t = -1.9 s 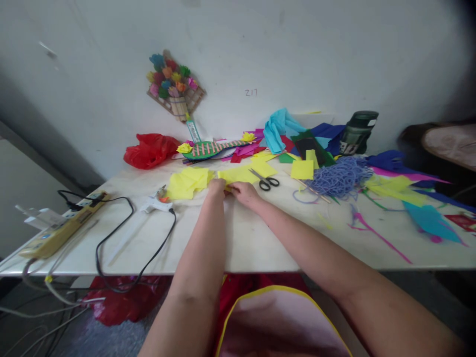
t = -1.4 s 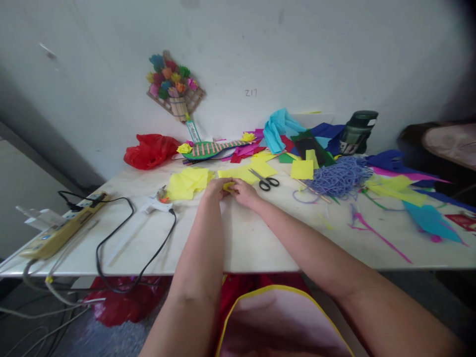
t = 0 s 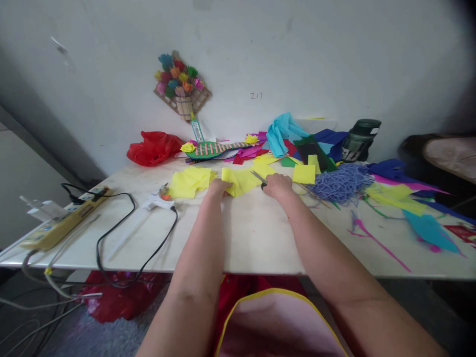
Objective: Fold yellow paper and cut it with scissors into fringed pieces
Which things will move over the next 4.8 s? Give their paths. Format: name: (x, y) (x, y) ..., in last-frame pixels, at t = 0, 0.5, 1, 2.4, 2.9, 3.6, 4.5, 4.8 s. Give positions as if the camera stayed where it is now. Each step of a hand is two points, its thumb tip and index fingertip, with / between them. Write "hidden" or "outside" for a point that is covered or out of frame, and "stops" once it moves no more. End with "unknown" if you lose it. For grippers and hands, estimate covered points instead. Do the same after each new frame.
black-handled scissors: (263, 180) (265, 175) (265, 178) (254, 187) stops
folded yellow paper: (235, 181) (235, 178) hidden (228, 171) stops
right hand: (266, 187)/(268, 183) (270, 182)/(270, 177) (258, 174)/(259, 172) (252, 188)/(252, 194) (251, 186)/(249, 192) (248, 187)/(248, 192) stops

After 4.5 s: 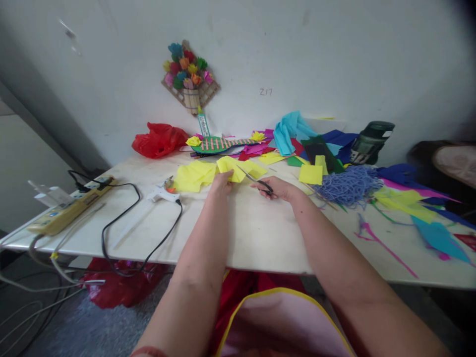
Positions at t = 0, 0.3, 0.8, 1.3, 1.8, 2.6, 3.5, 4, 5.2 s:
left hand: (233, 170)/(229, 163) (233, 170)/(228, 163) (236, 171)/(231, 164) (236, 171)/(232, 165) (235, 171)/(230, 164) (238, 171)/(234, 165) (239, 170)/(235, 164) (238, 170)/(234, 164) (241, 171)/(238, 164)

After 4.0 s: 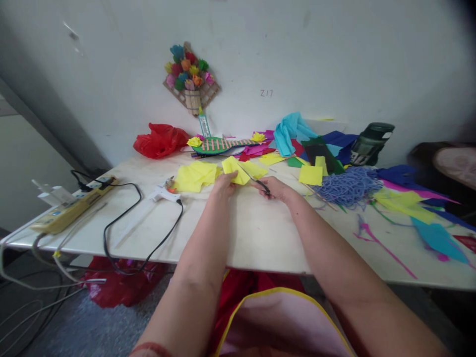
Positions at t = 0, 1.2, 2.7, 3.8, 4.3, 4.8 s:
right hand: (251, 184)/(257, 190) (252, 182)/(256, 188) (251, 182)/(256, 188) (250, 184)/(252, 170) (253, 180)/(252, 179) (253, 181)/(258, 185)

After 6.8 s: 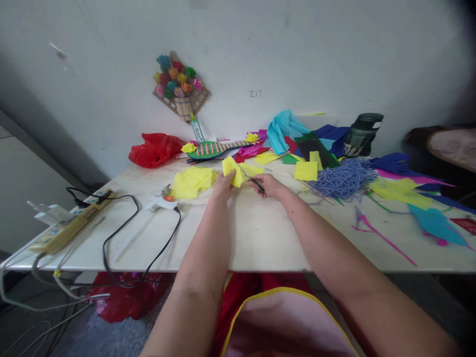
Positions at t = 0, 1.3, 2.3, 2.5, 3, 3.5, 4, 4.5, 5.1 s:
right hand: (247, 184)/(248, 185) (252, 180)/(250, 179) (250, 182)/(250, 172) (249, 182)/(250, 173) (250, 181)/(251, 173) (249, 177)/(252, 179) (249, 177)/(254, 179) (248, 178)/(252, 178) (254, 175)/(255, 181)

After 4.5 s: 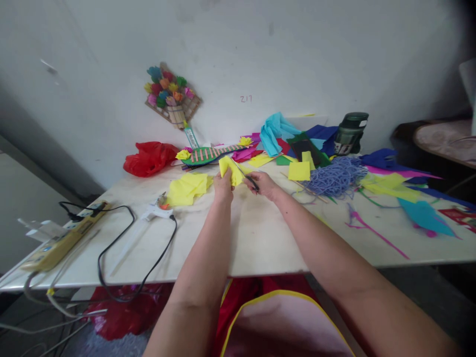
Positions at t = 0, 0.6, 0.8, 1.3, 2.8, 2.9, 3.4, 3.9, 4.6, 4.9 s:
left hand: (232, 167)/(230, 172) (231, 168)/(229, 171) (232, 168)/(231, 172) (236, 169)/(234, 172) (237, 169)/(235, 172) (238, 169)/(236, 172) (240, 170)/(238, 173) stops
right hand: (242, 182)/(246, 182) (248, 179)/(249, 185) (248, 179)/(249, 186) (247, 178)/(251, 184) (246, 176)/(250, 183) (247, 176)/(251, 183) stops

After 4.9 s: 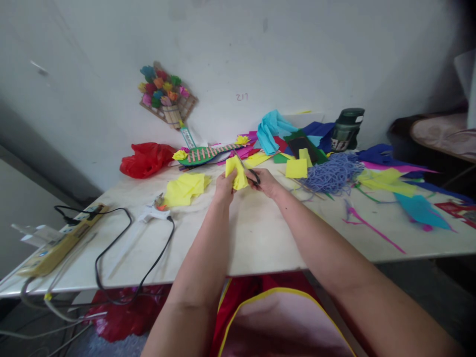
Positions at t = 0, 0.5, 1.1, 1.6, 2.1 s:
right hand: (245, 172)/(249, 178) (245, 173)/(247, 179) (246, 171)/(249, 178) (247, 169)/(246, 175) (253, 184)/(258, 181)

